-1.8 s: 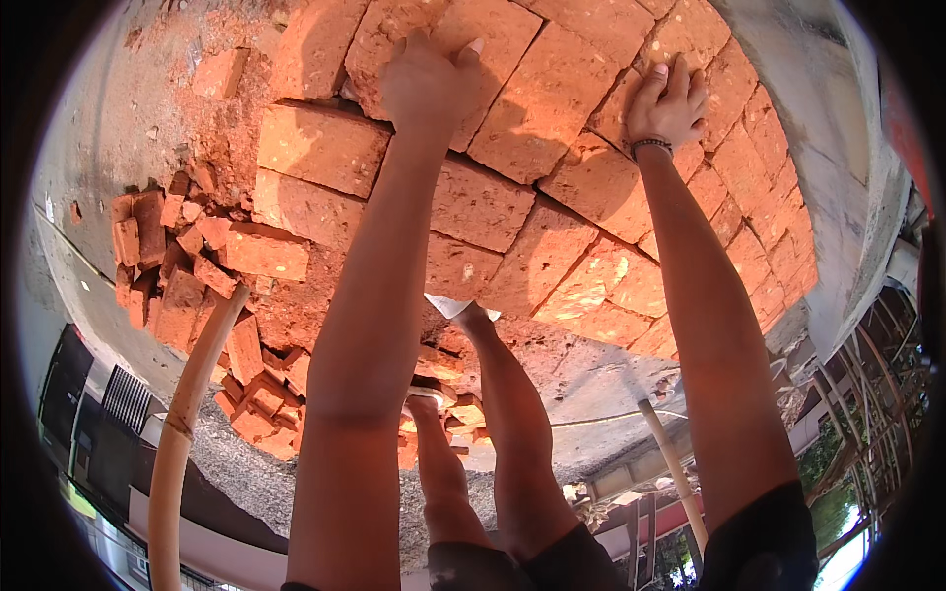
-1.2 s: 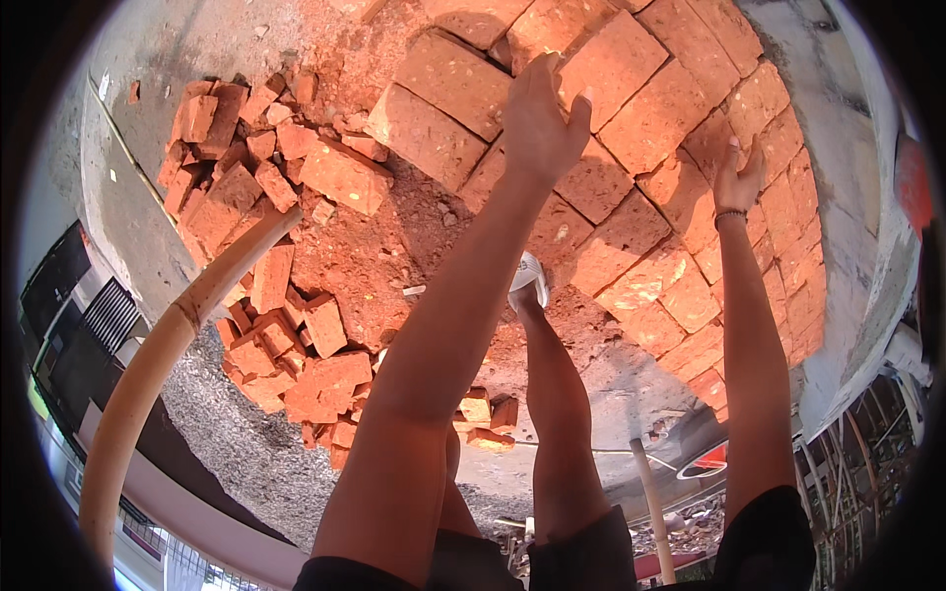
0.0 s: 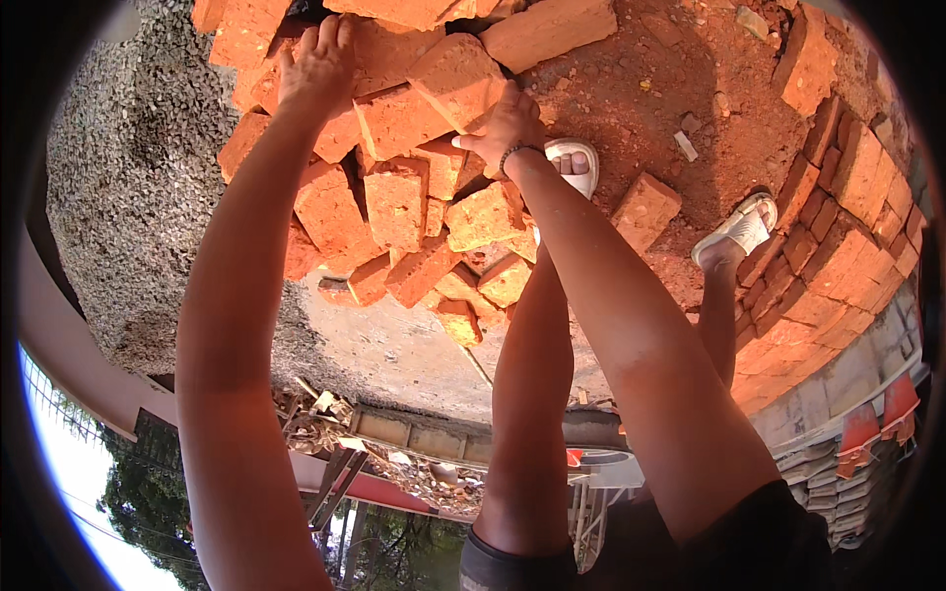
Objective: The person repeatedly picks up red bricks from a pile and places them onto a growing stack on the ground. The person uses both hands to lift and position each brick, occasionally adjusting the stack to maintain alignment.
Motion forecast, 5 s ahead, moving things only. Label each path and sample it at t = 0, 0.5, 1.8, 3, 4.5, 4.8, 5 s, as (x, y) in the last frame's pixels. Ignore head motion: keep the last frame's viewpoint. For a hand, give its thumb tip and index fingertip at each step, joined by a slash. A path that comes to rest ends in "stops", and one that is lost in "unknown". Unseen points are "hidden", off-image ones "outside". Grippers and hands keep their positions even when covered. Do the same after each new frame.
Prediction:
red clay brick: (458, 81) (449, 84) (894, 206) (882, 181) hidden hidden hidden
red clay brick: (381, 56) (356, 58) (857, 273) (876, 184) hidden hidden hidden
left hand: (327, 88)/(338, 23) (303, 85)/(312, 30) (841, 319)/(809, 283) (893, 176)/(886, 136) (843, 250)/(860, 221) (601, 249)/(596, 216) (464, 200)/(444, 157)
right hand: (458, 139)/(511, 86) (441, 152)/(498, 97) (885, 229)/(893, 242) (862, 284)/(860, 290) unknown

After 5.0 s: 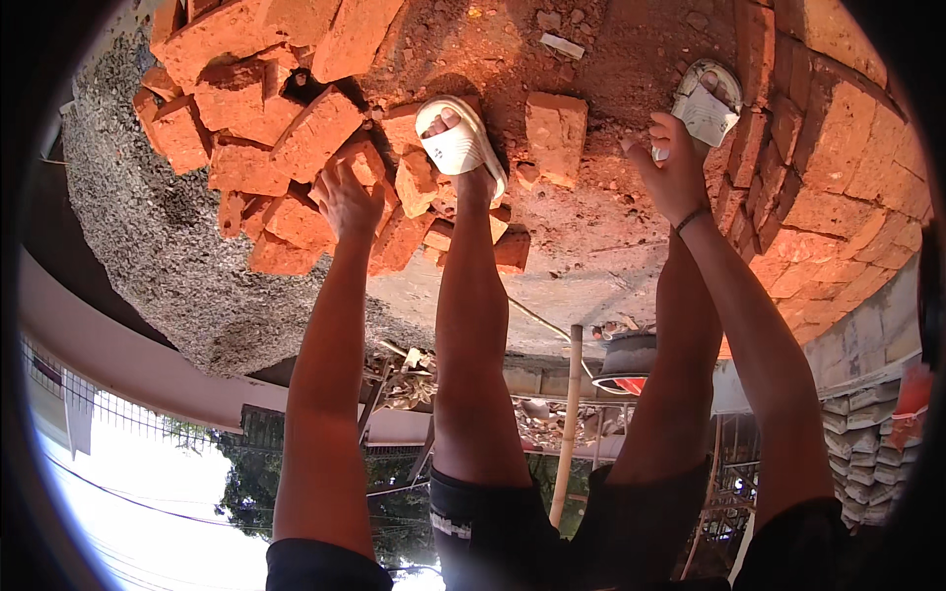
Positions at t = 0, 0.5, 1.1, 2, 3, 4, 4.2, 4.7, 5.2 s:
red clay brick: (318, 133) (323, 124) (335, 250) (471, 321) (666, 16) hidden hidden hidden hidden
red clay brick: (343, 197) (343, 197) (343, 197) (348, 221) hidden hidden outside (847, 46) hidden
left hand: (377, 184)/(347, 160) (315, 151)/(321, 103) (386, 283)/(330, 255) (471, 344)/(485, 322) (627, 95)/outside unknown
right hand: (635, 141)/(661, 113) (481, 159)/(495, 118) (364, 140)/(361, 114) (374, 226)/(366, 196) unknown

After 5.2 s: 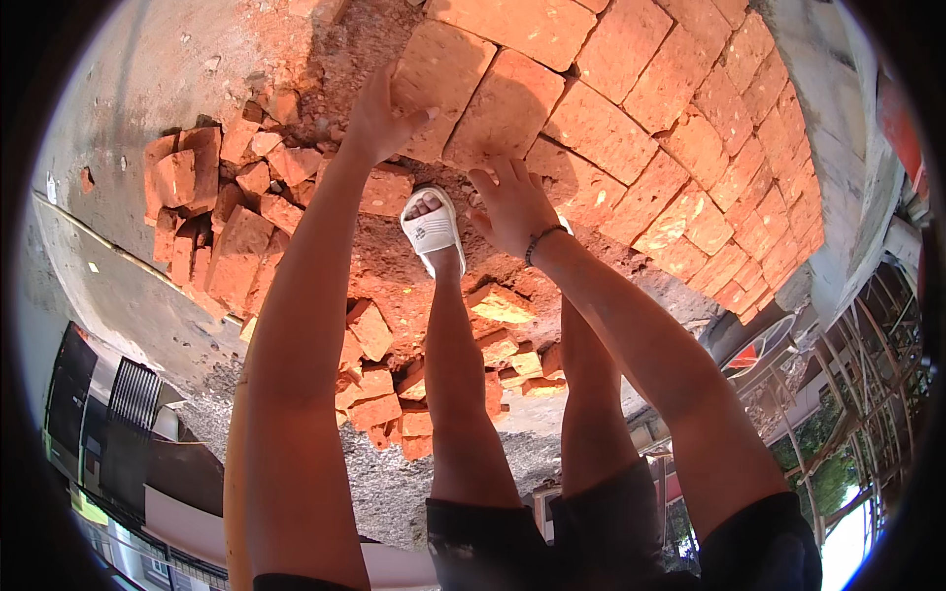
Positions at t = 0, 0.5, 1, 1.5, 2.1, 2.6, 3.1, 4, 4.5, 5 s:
left hand: (435, 115)/(390, 63) (446, 108)/(382, 100) (488, 368)/(469, 368) (432, 431)/(412, 403) (453, 455)/(461, 399) outside outside (693, 372)/(698, 342) (626, 453)/(628, 431) (544, 490)/(551, 463)
right hand: (478, 212)/(476, 175) (573, 289)/(570, 258) (658, 264)/(662, 229) (709, 343)/(723, 263) (672, 425)/(663, 420) (495, 479)/(487, 473) (614, 478)/(607, 471) (320, 510)/(296, 492) (350, 549)/(326, 528) (338, 476)/(323, 453)

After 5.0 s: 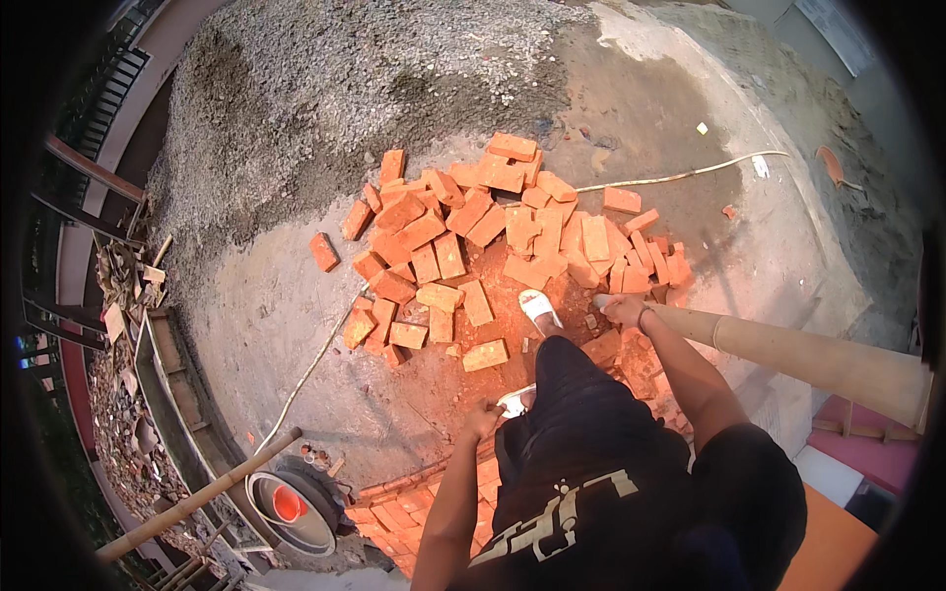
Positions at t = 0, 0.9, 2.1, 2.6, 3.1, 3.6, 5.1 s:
red clay brick: hidden (553, 247) (476, 321) (490, 464) (614, 476) (654, 478) (654, 478)
red clay brick: hidden (521, 227) (585, 495) (625, 419) (605, 421) (618, 411) (644, 468)
left hand: (505, 404)/(496, 403) (519, 234)/(514, 221) (600, 482)/(605, 480) (632, 405)/(635, 397) (606, 405)/(614, 397) (619, 401)/(626, 392) (641, 451)/(658, 454)
right hand: (598, 311)/(604, 310) (558, 250)/(559, 235) (483, 323)/(469, 305) (486, 455)/(475, 454) (608, 481)/(599, 481) (609, 482)/(600, 488) (591, 477)/(583, 491)

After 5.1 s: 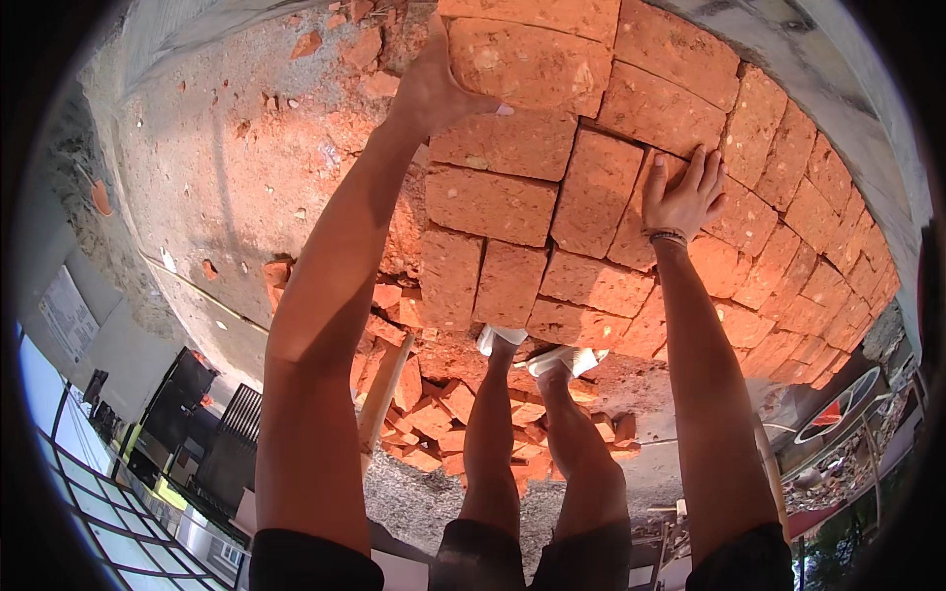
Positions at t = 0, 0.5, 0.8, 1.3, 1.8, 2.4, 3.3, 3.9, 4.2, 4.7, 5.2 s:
red clay brick: (528, 66) hidden hidden hidden hidden (502, 60) stops
red clay brick: hidden hidden hidden hidden (355, 341) (378, 312) (473, 135) (472, 165) stops
red clay brick: hidden hidden hidden hidden hidden hidden (271, 321) (285, 308) (290, 310) (492, 191) (537, 210)
left hand: (497, 103)/(461, 37) (536, 186)/(478, 166) unknown
right hand: (660, 158)/(705, 145) (674, 141)/(712, 120) unknown

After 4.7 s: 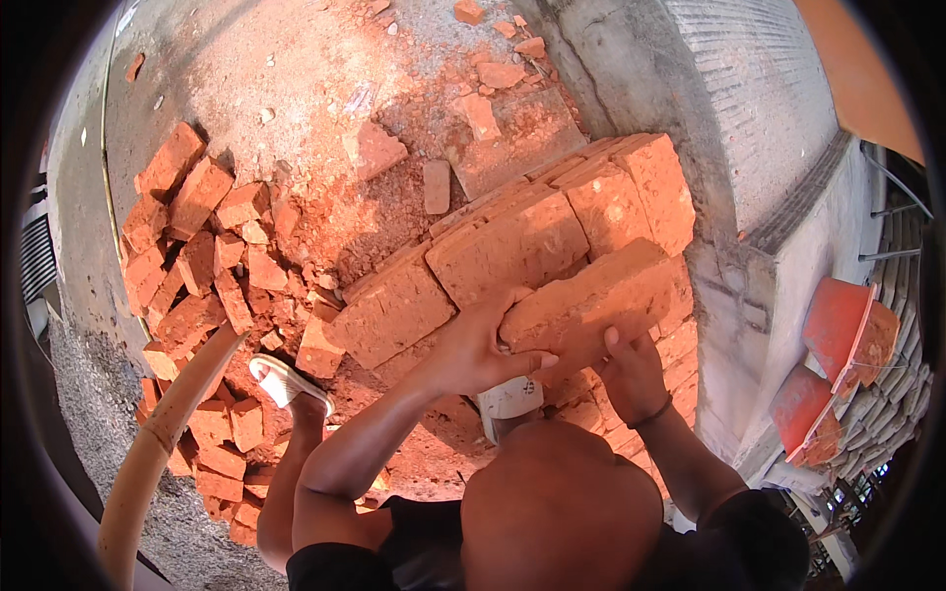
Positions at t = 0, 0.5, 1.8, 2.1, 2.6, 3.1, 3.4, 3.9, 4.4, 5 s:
red clay brick: (588, 310) (549, 330) (555, 306) stops
red clay brick: hidden hidden (140, 279) (145, 267) (144, 273) (475, 398) (601, 295) (634, 320) (500, 175) (532, 176)
left hand: (543, 353)/(529, 295) (486, 361)/(465, 320) (179, 236)/(131, 252) (174, 248)/(137, 262) (149, 285)/(118, 294) (416, 462)/(421, 332) (512, 345)/(504, 217) (524, 261)/(494, 196) (510, 255)/(502, 197) (458, 285)/(424, 250)
right hand: (610, 329)/(597, 306) (557, 334)/(551, 317) (584, 312)/(591, 311) (590, 316)/(607, 312) (556, 352)/(562, 325) (491, 426)/(465, 279) (585, 348)/(639, 243) (610, 359)/(666, 301) (525, 234)/(542, 102) (543, 188)/(492, 154)

